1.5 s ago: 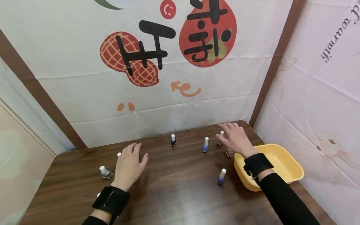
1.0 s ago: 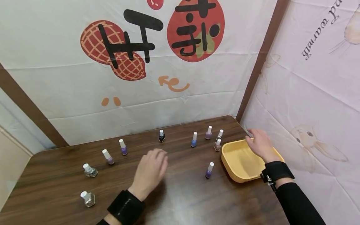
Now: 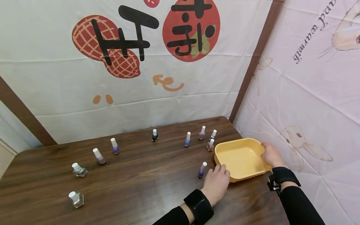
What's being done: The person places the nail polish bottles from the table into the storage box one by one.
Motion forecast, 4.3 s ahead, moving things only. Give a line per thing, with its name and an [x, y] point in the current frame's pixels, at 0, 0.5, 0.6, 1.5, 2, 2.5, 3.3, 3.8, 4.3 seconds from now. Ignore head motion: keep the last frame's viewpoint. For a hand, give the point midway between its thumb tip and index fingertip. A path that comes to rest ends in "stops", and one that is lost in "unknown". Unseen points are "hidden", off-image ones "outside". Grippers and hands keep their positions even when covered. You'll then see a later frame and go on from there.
yellow plastic storage box: [242, 159] [245, 167] [246, 171] [219, 198] [190, 201] [161, 200] [145, 192] stops
left hand: [219, 180] [219, 188] [219, 192] [185, 220] [152, 216] [118, 207] [99, 200] [100, 199] [100, 195]
right hand: [256, 149] [257, 154] [257, 157] [235, 186] [208, 188] [183, 184] [168, 168] [168, 168] [169, 165]

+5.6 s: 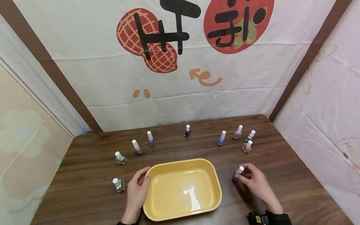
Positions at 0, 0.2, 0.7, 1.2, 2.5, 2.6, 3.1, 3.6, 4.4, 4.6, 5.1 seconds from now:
purple nail polish bottle: [238, 174] [238, 173] [237, 173] [237, 173] [238, 172] [238, 171] [235, 163] [220, 155] [178, 158] [171, 160] [161, 166]
right hand: [230, 170] [229, 171] [228, 172] [228, 171] [229, 170] [229, 170] [225, 162] [210, 156] [168, 161] [161, 165] [150, 171]

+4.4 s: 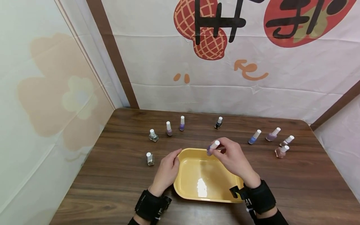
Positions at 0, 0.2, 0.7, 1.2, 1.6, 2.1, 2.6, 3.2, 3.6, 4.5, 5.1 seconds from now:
purple nail polish bottle: [213, 148] [206, 148] [194, 152] [187, 157] [186, 159] stops
right hand: [203, 149] [196, 151] [184, 154] [179, 159] [178, 161] [177, 161] [177, 161] [178, 161] [185, 155] [230, 135] [251, 132]

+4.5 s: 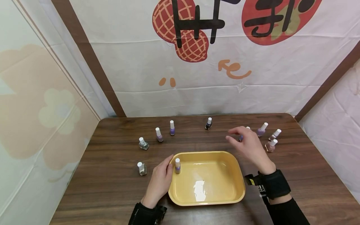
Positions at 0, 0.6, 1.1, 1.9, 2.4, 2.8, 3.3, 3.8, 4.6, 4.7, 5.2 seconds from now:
blue nail polish bottle: [244, 135] [244, 135] [244, 135] [244, 135] [244, 135] [244, 135] [244, 135] [245, 134] [245, 128] [243, 127] [238, 123]
right hand: [220, 135] [240, 130] [241, 132] [237, 134] [238, 134] [237, 134] [238, 135] [239, 133] [237, 128] [236, 127] [230, 124]

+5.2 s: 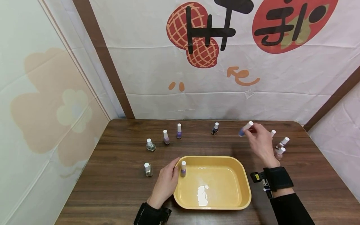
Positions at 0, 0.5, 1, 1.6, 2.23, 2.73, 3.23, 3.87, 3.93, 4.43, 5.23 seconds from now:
blue nail polish bottle: [246, 129] [234, 131] [220, 136] [205, 143] [200, 152] [198, 156] [197, 162] [196, 165] stops
right hand: [237, 129] [226, 132] [212, 138] [198, 146] [192, 155] [190, 159] [190, 164] [189, 167] stops

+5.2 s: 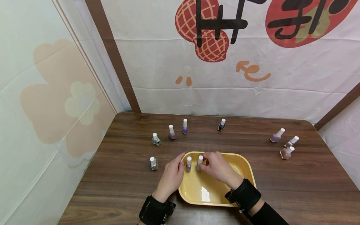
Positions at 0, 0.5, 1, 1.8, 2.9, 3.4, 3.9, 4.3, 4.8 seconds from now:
right hand: [193, 165] [193, 165] [193, 165] [195, 162] [217, 147] [238, 140] [264, 139] [279, 140] [282, 146]

